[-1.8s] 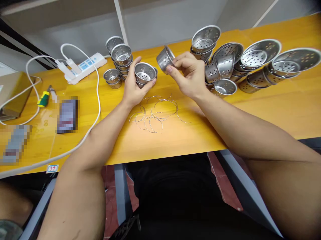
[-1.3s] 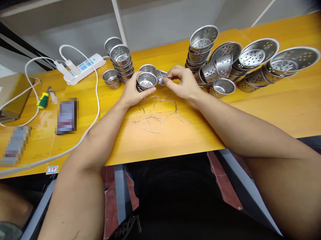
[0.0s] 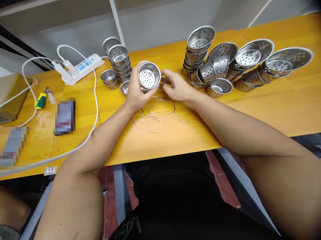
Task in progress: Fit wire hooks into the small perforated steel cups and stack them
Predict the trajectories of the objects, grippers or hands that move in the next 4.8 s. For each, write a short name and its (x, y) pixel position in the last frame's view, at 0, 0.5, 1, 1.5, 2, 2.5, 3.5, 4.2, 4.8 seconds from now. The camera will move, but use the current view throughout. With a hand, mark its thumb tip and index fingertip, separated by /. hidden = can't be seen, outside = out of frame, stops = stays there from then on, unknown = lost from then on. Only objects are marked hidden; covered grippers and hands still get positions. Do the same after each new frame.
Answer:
small perforated steel cup: (149, 76) (146, 76) (146, 76) (148, 78) (149, 79) (148, 79) (155, 90) (152, 82) (153, 83)
curved wire hook: hidden hidden hidden hidden (154, 109) (158, 104) hidden hidden (162, 74)
left hand: (157, 87)/(145, 64) (155, 86)/(143, 65) (155, 87)/(143, 66) (156, 89)/(145, 66) (157, 90)/(145, 67) (156, 90)/(144, 66) (163, 104)/(160, 83) (160, 98)/(152, 70) (161, 99)/(150, 71)
right hand: (159, 88)/(151, 80) (156, 100)/(153, 102) (157, 99)/(154, 100) (165, 120)/(161, 106) (158, 109)/(157, 112) (157, 102)/(161, 99) (163, 73)/(165, 66) (168, 73)/(174, 75) (155, 78)/(165, 80)

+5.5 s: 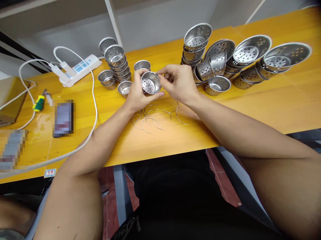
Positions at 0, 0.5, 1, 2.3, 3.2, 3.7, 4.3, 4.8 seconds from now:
small perforated steel cup: (150, 83) (150, 84) (149, 83) (150, 83) (149, 81) (149, 82) (167, 73) (165, 74)
curved wire hook: (157, 77) (155, 79) (155, 81) (156, 83) (155, 81) (152, 82) hidden hidden
left hand: (161, 99)/(147, 70) (160, 98)/(149, 71) (161, 96)/(151, 72) (161, 96)/(152, 73) (161, 94)/(147, 69) (161, 95)/(148, 70) (153, 92)/(146, 72) (153, 87)/(143, 80)
right hand: (151, 77)/(154, 79) (148, 78)/(152, 80) (154, 90)/(159, 82) (153, 94)/(160, 86) (152, 97)/(150, 83) (151, 100)/(147, 83) (160, 83)/(166, 64) (161, 80)/(162, 63)

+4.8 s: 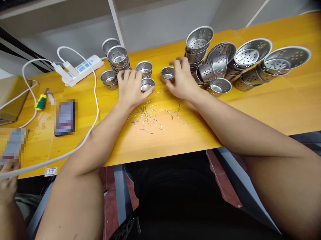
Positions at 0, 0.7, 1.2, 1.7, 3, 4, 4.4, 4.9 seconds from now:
curved wire hook: hidden hidden (166, 101) (165, 91) (166, 85) (167, 83) (166, 82) (162, 82)
left hand: (155, 88)/(145, 80) (154, 92)/(147, 64) (157, 94)/(148, 65) (155, 89)/(145, 68) (160, 90)/(147, 67) (158, 98)/(150, 72) (160, 100)/(153, 73) (160, 103)/(153, 75)
right hand: (163, 81)/(164, 64) (175, 101)/(172, 103) (169, 103)/(170, 103) (168, 92)/(164, 90) (158, 75)/(156, 74) (161, 76)/(158, 76) (156, 79)/(159, 79) (154, 80)/(159, 80)

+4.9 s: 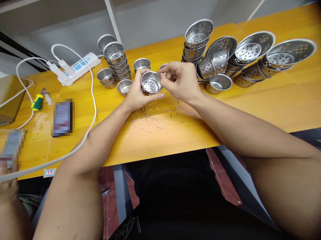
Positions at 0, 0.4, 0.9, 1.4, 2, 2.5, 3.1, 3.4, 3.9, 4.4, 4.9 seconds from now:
small perforated steel cup: (151, 83) (152, 85) (151, 85) (150, 83) (150, 83) (147, 79) (152, 80) (170, 57) (168, 68) (166, 69) (164, 70)
small perforated steel cup: (142, 64) (142, 64) (142, 64) (142, 64) (142, 64) (142, 64) (142, 64) (142, 64) (142, 64) (142, 64) (141, 77)
small perforated steel cup: hidden (143, 75) (143, 75) (143, 75) (143, 75) (143, 75) (143, 75) (143, 75) (143, 75) (143, 75) (143, 85)
curved wire hook: (160, 80) (159, 81) (157, 83) (156, 81) (155, 81) (153, 78) (152, 79) (169, 56) hidden hidden hidden
left hand: (158, 101)/(150, 72) (159, 102)/(153, 74) (156, 100)/(152, 74) (158, 97)/(153, 75) (156, 96)/(152, 74) (153, 92)/(144, 64) (159, 94)/(150, 67) (156, 88)/(148, 65) (150, 86)/(140, 63) (149, 93)/(149, 77) (146, 85)/(144, 80)
right hand: (151, 78)/(156, 78) (150, 77)/(154, 76) (155, 89)/(160, 82) (154, 88)/(160, 81) (152, 90)/(157, 80) (151, 95)/(150, 84) (152, 97)/(148, 62) (162, 74)/(171, 37) (159, 74)/(165, 61) (155, 81)/(155, 64) (152, 85)/(149, 68)

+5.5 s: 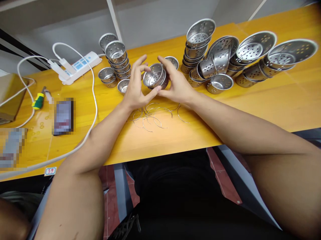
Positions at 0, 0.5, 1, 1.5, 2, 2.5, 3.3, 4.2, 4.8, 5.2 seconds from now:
small perforated steel cup: (153, 76) (155, 74) (144, 67) (150, 74) (140, 68) (140, 68) (143, 71) (140, 73) stops
small perforated steel cup: (162, 79) (165, 77) (153, 87) (151, 88) (149, 88) (149, 88) (149, 88) (149, 88) hidden hidden
curved wire hook: hidden hidden hidden hidden hidden hidden (149, 114) (150, 112) (148, 97) (154, 85)
left hand: (159, 89)/(152, 69) (161, 88)/(147, 58) (153, 80)/(132, 50) (159, 89)/(147, 63) (148, 79)/(134, 60) (148, 80)/(133, 60) (152, 83)/(138, 63) (151, 82)/(134, 62) stops
right hand: (150, 97)/(151, 58) (153, 97)/(147, 58) (147, 102)/(145, 78) (147, 92)/(146, 73) (156, 97)/(148, 97) (148, 110)/(149, 113) (152, 111)/(150, 112) (155, 110)/(153, 111) (154, 96)/(151, 97) (154, 89)/(155, 87)

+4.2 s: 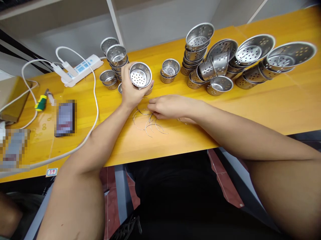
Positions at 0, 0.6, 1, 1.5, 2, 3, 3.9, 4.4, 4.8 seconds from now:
small perforated steel cup: (140, 76) (141, 75) (141, 74) (144, 78) (147, 76) (149, 79) (153, 84) stops
curved wire hook: (150, 114) (149, 99) (155, 88) (164, 64) (165, 65) (162, 77) (161, 78) (158, 82) (157, 83)
left hand: (151, 84)/(135, 65) (152, 84)/(138, 65) (151, 83)/(137, 63) (155, 86)/(139, 68) (154, 88)/(143, 64) (158, 90)/(147, 68) (163, 100)/(155, 75) (158, 96)/(155, 77) (159, 96)/(153, 76)
right hand: (156, 112)/(154, 113) (154, 98)/(151, 99) (154, 92)/(156, 89) (163, 68)/(164, 68) (166, 67)/(164, 66) (155, 76)/(158, 76) (151, 76)/(157, 78) (158, 88)/(161, 81) (155, 91)/(161, 83)

